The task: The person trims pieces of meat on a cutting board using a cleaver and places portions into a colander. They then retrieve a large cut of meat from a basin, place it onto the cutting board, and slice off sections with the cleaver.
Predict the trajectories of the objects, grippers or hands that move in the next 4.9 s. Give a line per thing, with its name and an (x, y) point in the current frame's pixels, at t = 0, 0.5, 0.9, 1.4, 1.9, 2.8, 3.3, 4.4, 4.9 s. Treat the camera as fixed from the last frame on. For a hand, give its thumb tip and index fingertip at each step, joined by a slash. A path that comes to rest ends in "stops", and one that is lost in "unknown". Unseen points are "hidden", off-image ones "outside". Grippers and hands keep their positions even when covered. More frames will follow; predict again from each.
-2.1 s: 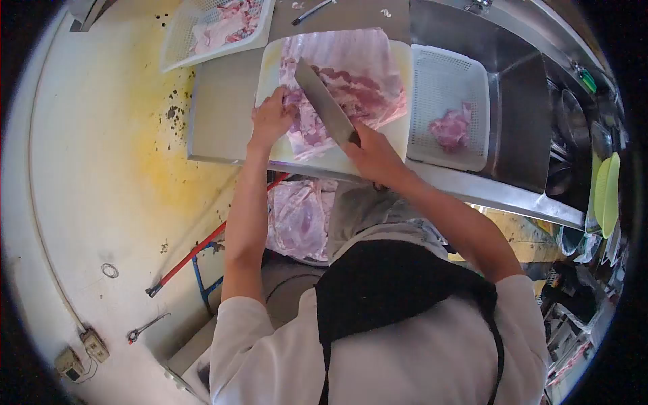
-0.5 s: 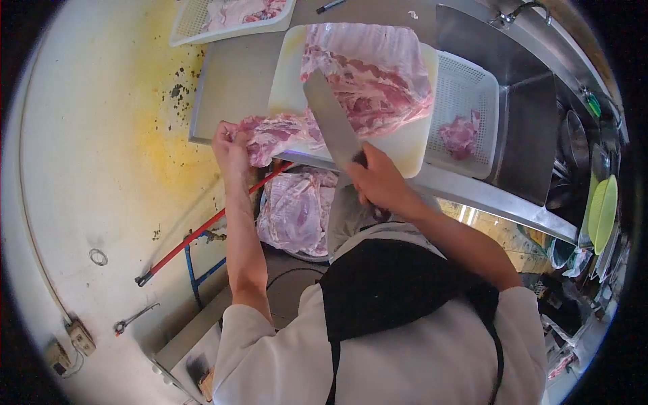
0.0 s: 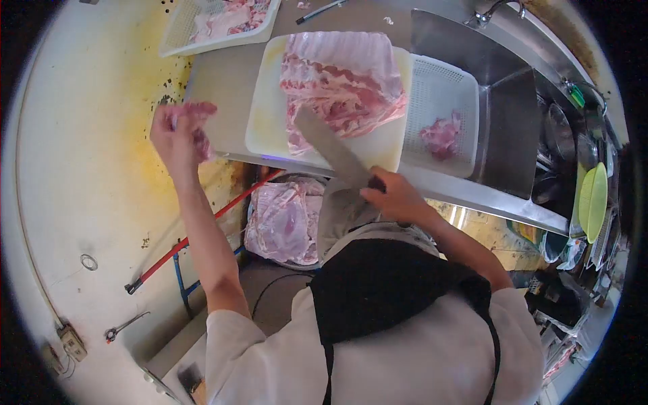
cleaver with black handle: (334, 150) (439, 112) (438, 113) (417, 102) (398, 131) (416, 131) (425, 131) (416, 110) (381, 82)
large pork rib slab: (341, 86) (341, 86) (346, 81) (317, 79) (239, 92) (241, 83) stops
tapered piece of lean pork: (194, 127) hidden hidden hidden (331, 103) (331, 103) (334, 103) (372, 83) (392, 83)
left hand: (184, 104)/(185, 110) (359, 121)/(361, 121) (335, 116)/(342, 110) (264, 91)/(265, 85) (208, 92)/(201, 93) (314, 13)/(315, 18) (361, 110)/(360, 84) (358, 96)/(354, 90) (356, 92)/(353, 89)
right hand: (364, 192)/(369, 180) (443, 155)/(445, 156) (447, 153)/(448, 155) (433, 147)/(437, 148) (410, 177)/(416, 171) (425, 180)/(430, 176) (435, 180)/(436, 170) (427, 152)/(424, 154) (382, 118)/(382, 121)

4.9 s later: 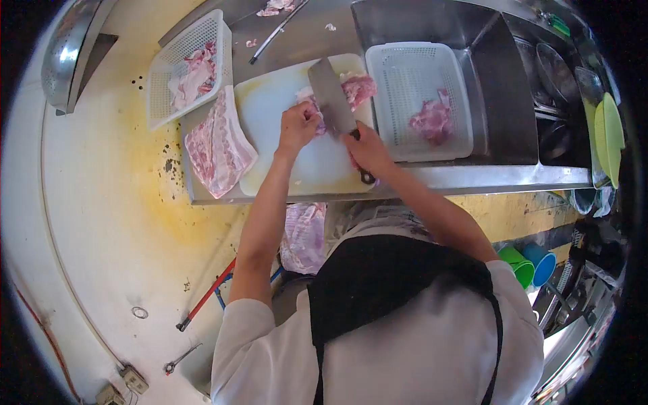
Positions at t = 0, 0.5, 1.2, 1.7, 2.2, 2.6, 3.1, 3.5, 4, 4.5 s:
cleaver with black handle: (333, 100) (322, 95) (319, 138) (331, 129) (311, 95) (306, 120) (331, 164) (376, 134) (368, 76) (356, 126)
tapered piece of lean pork: (346, 95) (344, 97) (333, 102) (326, 106) (338, 97) (331, 103) (323, 106) (323, 106) (342, 102) (338, 105)
small fatty meat scrap: hidden hidden (295, 122) (295, 123) (295, 123) (295, 123) (226, 93) hidden hidden hidden
left hand: (316, 117)/(313, 115) (309, 115)/(306, 113) (286, 109)/(289, 112) (297, 122)/(292, 123) (299, 113)/(298, 113) (281, 111)/(281, 112) (213, 84)/(222, 87) (293, 51)/(296, 48) (339, 104)/(336, 99) (330, 104)/(327, 102)
right hand: (343, 137)/(348, 137) (333, 129)/(336, 129) (330, 179)/(334, 174) (340, 168)/(346, 169) (320, 127)/(324, 125) (321, 157)/(326, 153) (355, 200)/(364, 191) (384, 179)/(389, 176) (366, 116)/(371, 119) (362, 172)/(365, 167)

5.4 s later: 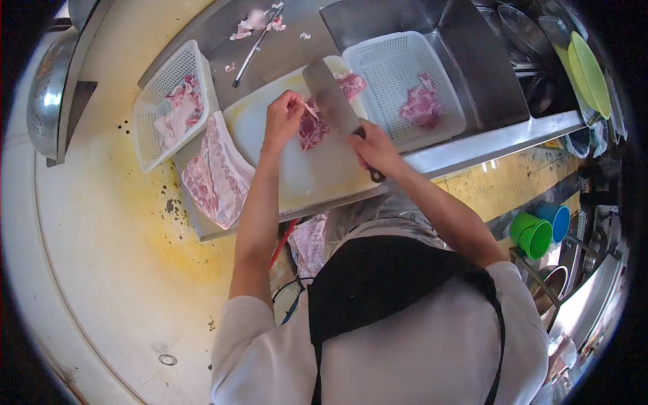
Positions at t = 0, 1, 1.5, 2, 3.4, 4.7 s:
cleaver with black handle: (333, 100) (418, 114) (410, 107) (386, 100) (331, 94) (314, 129)
tapered piece of lean pork: (322, 114) (333, 109) (314, 62) (329, 80) (334, 82) (325, 85)
left hand: (300, 105)/(298, 103) (359, 95)/(365, 74) (299, 59)/(291, 47) (300, 121)/(296, 121) (312, 103)/(311, 104) (269, 103)/(272, 107)
right hand: (350, 138)/(353, 137) (430, 156)/(430, 157) (427, 147)/(427, 149) (409, 140)/(410, 142) (343, 130)/(348, 132) (328, 165)/(330, 164)

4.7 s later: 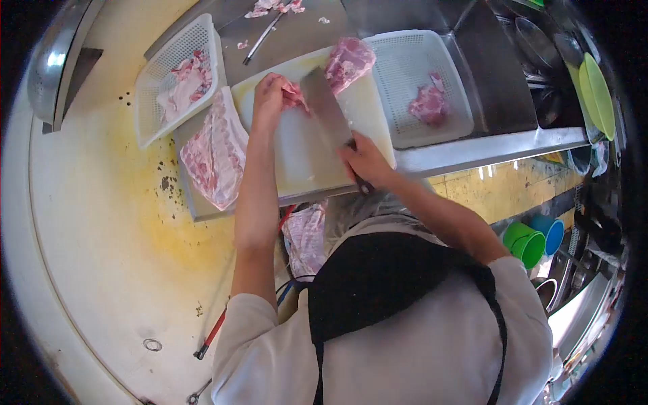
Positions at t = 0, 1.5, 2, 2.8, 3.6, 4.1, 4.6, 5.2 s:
cleaver with black handle: (328, 111) (365, 137) (408, 105) (363, 43) (398, 125) (448, 99) (392, 106) (383, 106)
tapered piece of lean pork: (346, 67) (339, 71) (345, 68) (358, 63) (353, 64) (342, 71) (299, 58) (303, 87)
small red meat trimming: (294, 96) (303, 103) (190, 73) hidden hidden hidden hidden hidden
left hand: (283, 80)/(287, 84) (305, 105)/(300, 103) (198, 78)/(194, 70) (347, 69)/(344, 68) (315, 50)/(312, 48) (376, 69)/(361, 45) (273, 44)/(274, 40) (262, 90)/(254, 87)
right hand: (339, 149)/(341, 148) (402, 172)/(402, 156) (431, 147)/(431, 144) (379, 77)/(381, 81) (429, 156)/(423, 156) (455, 138)/(453, 139) (417, 150)/(417, 143) (413, 146)/(414, 142)

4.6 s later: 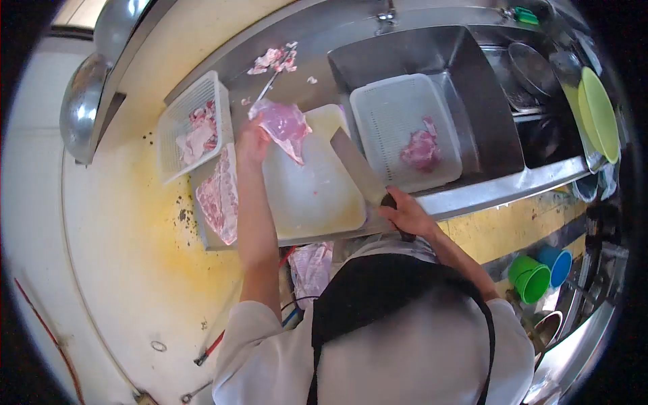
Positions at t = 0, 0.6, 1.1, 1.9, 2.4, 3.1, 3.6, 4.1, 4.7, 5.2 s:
cleaver with black handle: (359, 168) (351, 169) (299, 171) (264, 157) (354, 209) (370, 193) (400, 184) (427, 159) (400, 156) (333, 179)
tapered piece of lean pork: (282, 127) (290, 148) (290, 148) (294, 143) (296, 148) (277, 161) (290, 143) (262, 110) (395, 149) (395, 149)
left hand: (261, 114)/(263, 109) (256, 152)/(250, 147) (267, 159)/(259, 152) (265, 155)/(265, 151) (297, 167)/(289, 162) (199, 118)/(195, 109) (309, 163)/(309, 147) (239, 102)/(243, 95) (309, 162)/(310, 158) (235, 238)/(241, 237)
right hand: (380, 208)/(383, 200) (376, 205)/(379, 201) (325, 201)/(331, 191) (290, 178)/(287, 166) (381, 244)/(388, 232) (393, 232)/(399, 222) (418, 226)/(424, 212) (436, 204)/(440, 201) (416, 198)/(420, 194) (358, 211)/(362, 198)

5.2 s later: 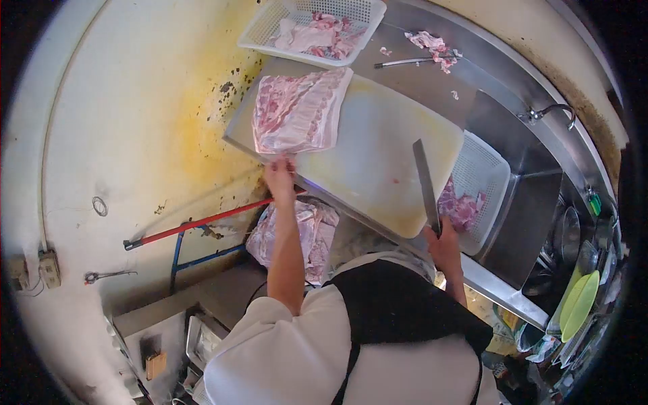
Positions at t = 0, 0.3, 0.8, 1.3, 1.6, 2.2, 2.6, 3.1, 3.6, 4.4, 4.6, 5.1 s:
cleaver with black handle: (426, 186) (427, 181) (430, 178) (396, 190) (451, 192) (449, 182) (451, 185) (451, 182) (495, 185) (452, 185) (414, 185) (440, 172)
large pork rib slab: (299, 112) (301, 112) (301, 115) (330, 113) (363, 134) (360, 142) stops
honing steel rod: (415, 61) (415, 61) (415, 61) (415, 61) (415, 61) (415, 61) (415, 61) (428, 60) (438, 33) (421, 156) (459, 163) (434, 170)
left hand: (281, 154)/(286, 158) (256, 121)/(253, 121) (262, 127)/(268, 116) (312, 116)/(306, 93) (335, 168)/(337, 154) (423, 81)/(420, 70) (438, 63)/(440, 50) (413, 68)/(409, 58) (423, 46)/(417, 45) (398, 189)/(399, 184) (412, 195)/(409, 189) (398, 195)/(394, 193)
right hand: (427, 229)/(433, 220) (423, 225)/(432, 217) (425, 221)/(435, 213) (407, 223)/(407, 224) (450, 232)/(450, 232) (449, 225)/(455, 218) (446, 227)/(451, 225) (448, 224)/(454, 219) (466, 217)/(468, 228) (454, 222)/(461, 213) (445, 216)/(451, 199) (445, 212)/(452, 200)

